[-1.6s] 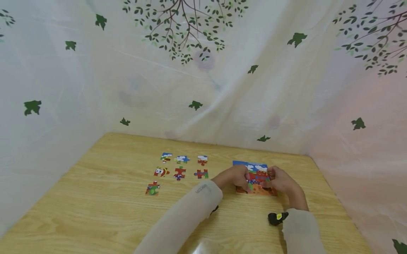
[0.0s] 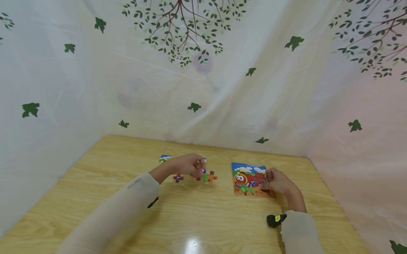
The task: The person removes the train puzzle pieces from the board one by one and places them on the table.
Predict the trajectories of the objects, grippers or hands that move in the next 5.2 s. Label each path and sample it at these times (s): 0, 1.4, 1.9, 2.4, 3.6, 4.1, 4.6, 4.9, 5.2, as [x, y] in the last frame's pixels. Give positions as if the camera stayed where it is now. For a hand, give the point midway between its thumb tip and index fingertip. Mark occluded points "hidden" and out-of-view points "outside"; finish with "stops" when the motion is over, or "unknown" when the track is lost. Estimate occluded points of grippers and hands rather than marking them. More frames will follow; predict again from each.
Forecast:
orange puzzle piece with green plant and purple wheels: [209, 176] [177, 190] stops
left hand: [204, 173] [172, 187] [171, 188] [193, 177] [253, 186] [259, 188] stops

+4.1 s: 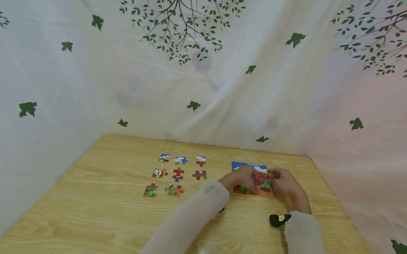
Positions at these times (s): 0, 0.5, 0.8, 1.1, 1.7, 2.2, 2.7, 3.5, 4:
orange corner puzzle piece with green cactus: [266, 187] [266, 187] [266, 186] [266, 187] [264, 184] [251, 175] [238, 176] [203, 182] [201, 188]
left hand: [259, 187] [259, 188] [259, 189] [259, 188] [258, 182] [247, 172] [234, 173] [202, 179] [199, 184]

